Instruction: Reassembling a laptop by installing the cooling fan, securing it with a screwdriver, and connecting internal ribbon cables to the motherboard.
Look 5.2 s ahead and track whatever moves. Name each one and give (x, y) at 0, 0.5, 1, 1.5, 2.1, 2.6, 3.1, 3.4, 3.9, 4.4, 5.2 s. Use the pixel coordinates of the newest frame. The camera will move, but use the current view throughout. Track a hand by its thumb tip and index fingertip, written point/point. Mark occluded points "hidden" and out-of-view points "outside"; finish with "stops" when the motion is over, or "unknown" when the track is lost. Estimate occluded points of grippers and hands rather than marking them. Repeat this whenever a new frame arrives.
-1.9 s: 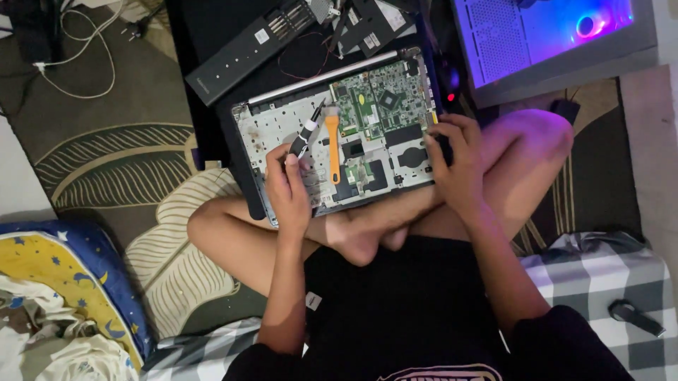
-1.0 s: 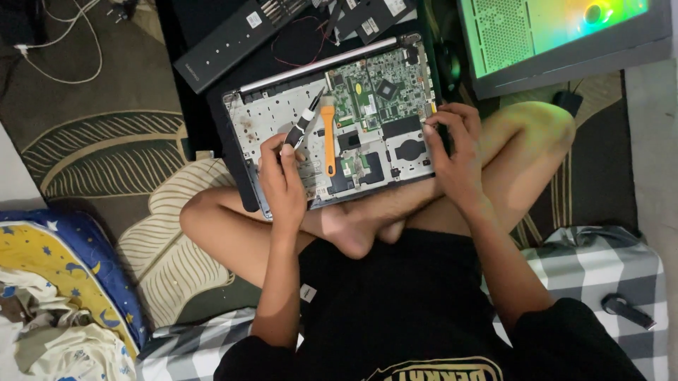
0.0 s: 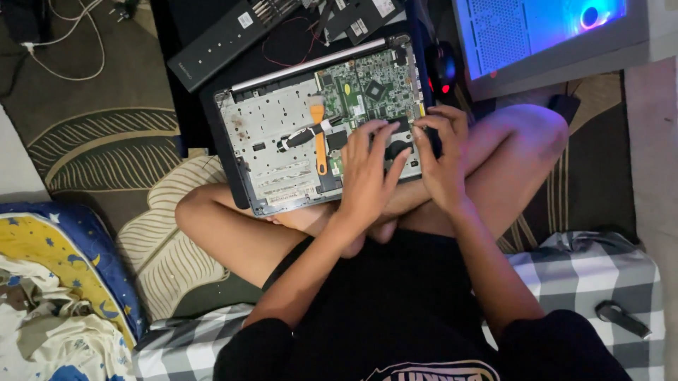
left hand: (409, 151)/(398, 124) (420, 152)/(409, 127) (416, 153)/(408, 128) (415, 151)/(405, 128) (416, 151)/(405, 128) (415, 151)/(406, 132) (414, 156)/(408, 132) (413, 156)/(409, 132) (413, 155)/(407, 130) (412, 154)/(409, 129) (421, 158)/(412, 127)

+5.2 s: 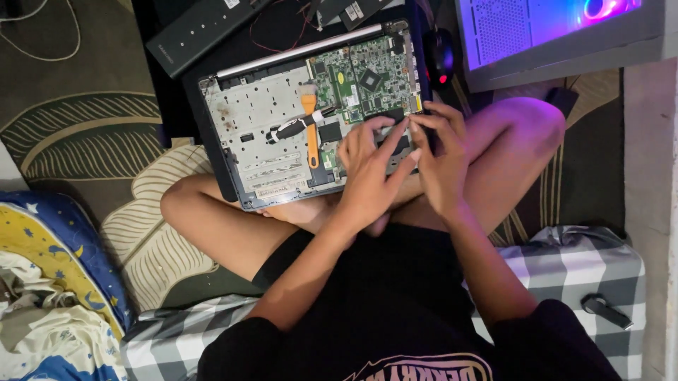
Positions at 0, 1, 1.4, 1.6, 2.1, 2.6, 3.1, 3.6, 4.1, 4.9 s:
black and white screwdriver: (301, 123) (301, 123) (301, 123) (301, 123) (301, 123) (295, 127) (252, 119) (247, 122) (253, 119) (254, 116)
small orange brush: (310, 127) (310, 127) (310, 127) (310, 127) (310, 127) (310, 127) (314, 120) (329, 68) (320, 81) (449, 21)
left hand: (420, 152)/(411, 118) (413, 151)/(408, 115) (415, 156)/(405, 118) (415, 157)/(405, 116) (417, 157)/(404, 118) (303, 145)/(279, 120) (256, 135)/(250, 117) (247, 139)/(245, 126) (253, 138)/(249, 127) (253, 134)/(251, 120)
right hand: (411, 125)/(413, 118) (412, 125)/(410, 121) (420, 143)/(410, 120) (421, 157)/(409, 117) (421, 152)/(408, 116) (373, 128)/(354, 112) (333, 132)/(318, 138) (317, 73)/(329, 61) (314, 81)/(315, 82) (458, 11)/(448, 26)

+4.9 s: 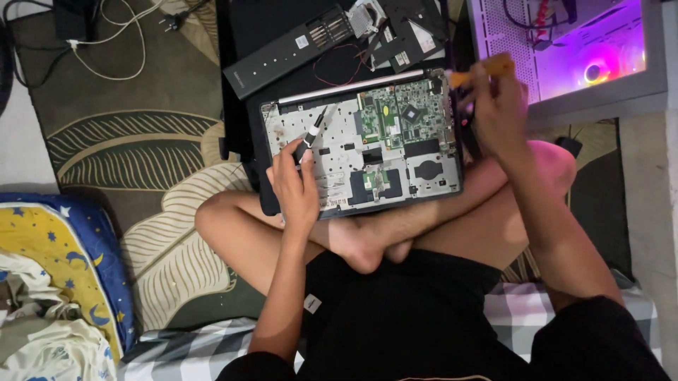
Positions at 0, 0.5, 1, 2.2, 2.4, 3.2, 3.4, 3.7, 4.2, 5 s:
black and white screwdriver: (311, 135) (312, 135) (310, 136) (325, 137) (323, 138) stops
small orange brush: (475, 74) (440, 106) (389, 135) (375, 105) (374, 104) (388, 91) (411, 89) (374, 115) (385, 96) (400, 89)
left hand: (308, 150)/(305, 139) (311, 153)/(307, 141) (301, 154)/(310, 145) (315, 152)/(317, 147) (313, 151)/(317, 147) (315, 155)/(312, 141) (311, 150)/(318, 148) stops
right hand: (483, 68)/(474, 78) (434, 108)/(424, 112) (378, 142)/(371, 143) (377, 107)/(373, 102) (374, 107)/(373, 103) (384, 91)/(382, 94) (405, 75)/(398, 101) (380, 114)/(359, 100) (383, 101)/(370, 102) (397, 78)/(378, 88)

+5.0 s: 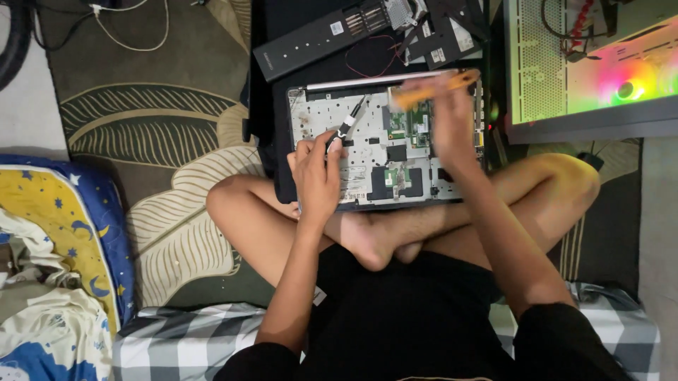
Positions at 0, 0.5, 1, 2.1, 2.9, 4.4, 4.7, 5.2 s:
black and white screwdriver: (346, 125) (346, 126) (345, 126) (343, 125) (345, 125) (317, 122) (325, 121) (428, 176)
small orange brush: (434, 88) (406, 99) (416, 101) (409, 110) (404, 110) (381, 148) (370, 148) (392, 144)
left hand: (336, 140)/(345, 139) (337, 140)/(344, 137) (336, 139)/(344, 137) (333, 139)/(342, 137) (334, 138)/(343, 137) (321, 144)/(324, 131) (323, 139)/(330, 126) (411, 186)/(435, 185)
right hand: (436, 76)/(412, 84) (413, 103)/(419, 105) (411, 101)/(411, 95) (402, 103)/(403, 115) (413, 114)/(395, 92) (373, 154)/(369, 133) (379, 168)/(369, 145) (462, 191)/(479, 170)

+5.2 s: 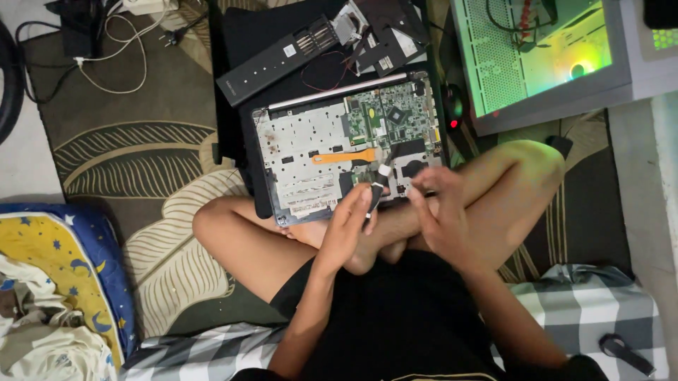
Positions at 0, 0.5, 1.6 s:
black and white screwdriver: (379, 182) (447, 139) (361, 73)
left hand: (364, 193)/(388, 190) (346, 174)/(338, 156) (323, 166)/(322, 155)
right hand: (413, 192)/(424, 171) (435, 148)/(439, 132) (355, 87)/(372, 55)

